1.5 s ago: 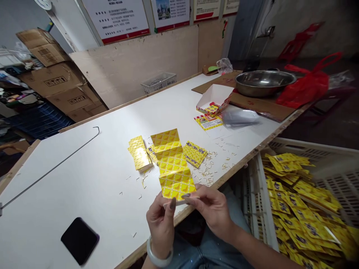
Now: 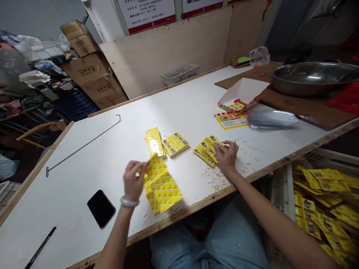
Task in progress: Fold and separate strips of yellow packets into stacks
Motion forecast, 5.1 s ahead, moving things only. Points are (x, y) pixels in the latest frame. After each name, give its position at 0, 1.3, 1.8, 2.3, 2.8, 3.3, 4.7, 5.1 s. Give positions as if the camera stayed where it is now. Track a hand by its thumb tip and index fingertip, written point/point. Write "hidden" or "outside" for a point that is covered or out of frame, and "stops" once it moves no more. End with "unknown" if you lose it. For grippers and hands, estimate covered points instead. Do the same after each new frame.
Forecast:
pleated yellow sheet: (163, 184) (182, 195) (182, 195) (189, 181) (188, 182) (189, 181) (189, 182) (188, 179)
slotted yellow printed card: (213, 149) (174, 166) (173, 163) (196, 174) (191, 178) (193, 176) (196, 178) (198, 178)
left hand: (147, 167)/(149, 165) (168, 162)/(167, 152) (168, 163)/(166, 154) (184, 172)/(181, 169) (181, 169)/(181, 170) (181, 169)/(182, 167) (176, 161)/(178, 162) (192, 184)/(189, 178)
right hand: (217, 147)/(215, 145) (175, 169)/(174, 170) (171, 163)/(175, 157) (192, 164)/(197, 170) (186, 169)/(191, 176) (188, 164)/(191, 170) (190, 167)/(193, 172) (193, 165)/(196, 171)

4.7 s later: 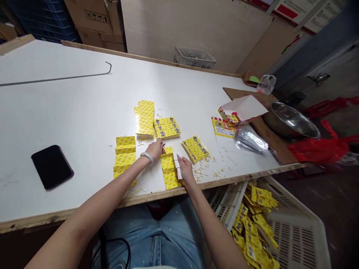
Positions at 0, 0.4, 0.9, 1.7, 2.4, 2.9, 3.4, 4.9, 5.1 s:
slotted yellow printed card: (178, 168) (181, 169) (181, 169) (179, 169) (181, 169) (182, 169) hidden (174, 159) (176, 160)
left hand: (164, 145)/(165, 147) (172, 172)/(172, 165) (172, 170)/(174, 175) (170, 165)/(170, 157) (176, 170)/(176, 170) (170, 160)/(169, 165) (169, 164)/(166, 155) (171, 167)/(169, 168) (169, 164)/(169, 166)

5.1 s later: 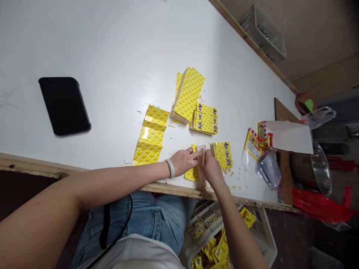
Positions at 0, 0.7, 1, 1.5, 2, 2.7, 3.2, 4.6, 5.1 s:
pleated yellow sheet: (192, 164) (193, 164) (193, 165) (196, 164) (197, 164) (199, 163) stops
left hand: (194, 162)/(191, 163) (195, 163)/(191, 164) (196, 164)/(194, 165) (195, 164)/(195, 165) (196, 166)/(196, 165) (200, 165)/(204, 162) (202, 155)/(206, 155) (202, 157)/(203, 156) (200, 156)/(202, 156)
right hand: (201, 152)/(202, 156) (202, 156)/(204, 157) (202, 155)/(204, 156) (201, 172)/(208, 161) (200, 171)/(208, 161) (201, 172)/(203, 161) (200, 172)/(205, 160) (201, 170)/(204, 156) (203, 174)/(207, 168)

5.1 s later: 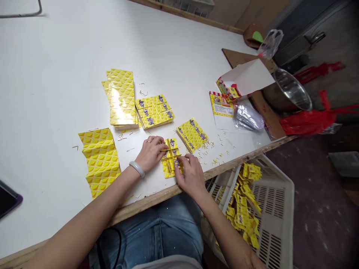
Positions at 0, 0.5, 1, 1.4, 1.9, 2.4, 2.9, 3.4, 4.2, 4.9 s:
pleated yellow sheet: hidden hidden hidden hidden hidden (102, 167) (137, 173) (161, 169) (159, 168) (156, 159)
left hand: (166, 151)/(169, 149) (167, 164)/(169, 150) (167, 165)/(169, 152) (171, 159)/(171, 148) (197, 194)/(208, 185) (97, 148)/(100, 144) (127, 139)/(132, 137) (157, 150)/(155, 152) (156, 150)/(153, 151) (159, 166)/(154, 168)
right hand: (176, 167)/(178, 158) (174, 174)/(174, 165) (180, 172)/(175, 167) (186, 182)/(186, 174) unknown

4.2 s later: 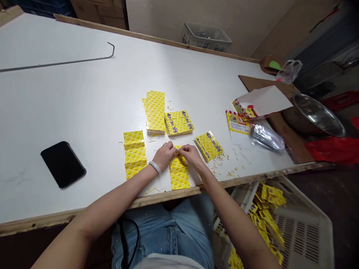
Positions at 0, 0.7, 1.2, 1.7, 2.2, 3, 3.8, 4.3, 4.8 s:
pleated yellow sheet: (179, 168) (177, 161) (177, 161) (176, 161) (178, 165) (179, 167) (177, 181) (177, 181) (178, 169)
slotted yellow printed card: hidden hidden hidden hidden (209, 144) (209, 143) (176, 147) (191, 164) (182, 158)
left hand: (177, 153)/(174, 154) (179, 167)/(174, 168) (178, 166)/(176, 166) (179, 167)/(176, 167) (184, 167)/(175, 165) (176, 151)/(180, 145) (173, 144)/(175, 138) (180, 156)/(177, 141) (175, 153)/(173, 155)
right hand: (178, 147)/(179, 152) (183, 170)/(179, 164) (181, 168)/(178, 164) (179, 160)/(179, 164) (210, 145)/(217, 147) (212, 142)/(212, 147) (175, 144)/(176, 147) (192, 145)/(196, 155) (179, 148)/(182, 153)

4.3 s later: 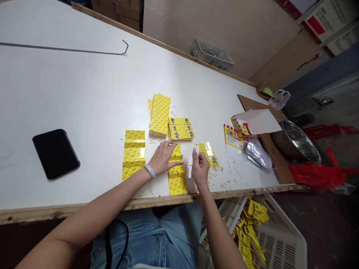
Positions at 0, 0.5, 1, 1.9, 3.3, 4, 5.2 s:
slotted yellow printed card: (191, 170) (181, 163) (177, 159) (180, 161) (180, 161) (179, 158) (182, 163)
left hand: (180, 161)/(179, 146) (174, 158)/(172, 159) (172, 158)/(171, 160) (172, 158)/(173, 162) (176, 167)/(176, 162) (176, 170)/(176, 169) (174, 170)/(177, 169)
right hand: (194, 153)/(196, 163) (180, 154)/(181, 159) (177, 155)/(179, 158) (180, 156)/(183, 159) (180, 159)/(182, 160) (180, 161)/(181, 161) (183, 175)/(180, 179)

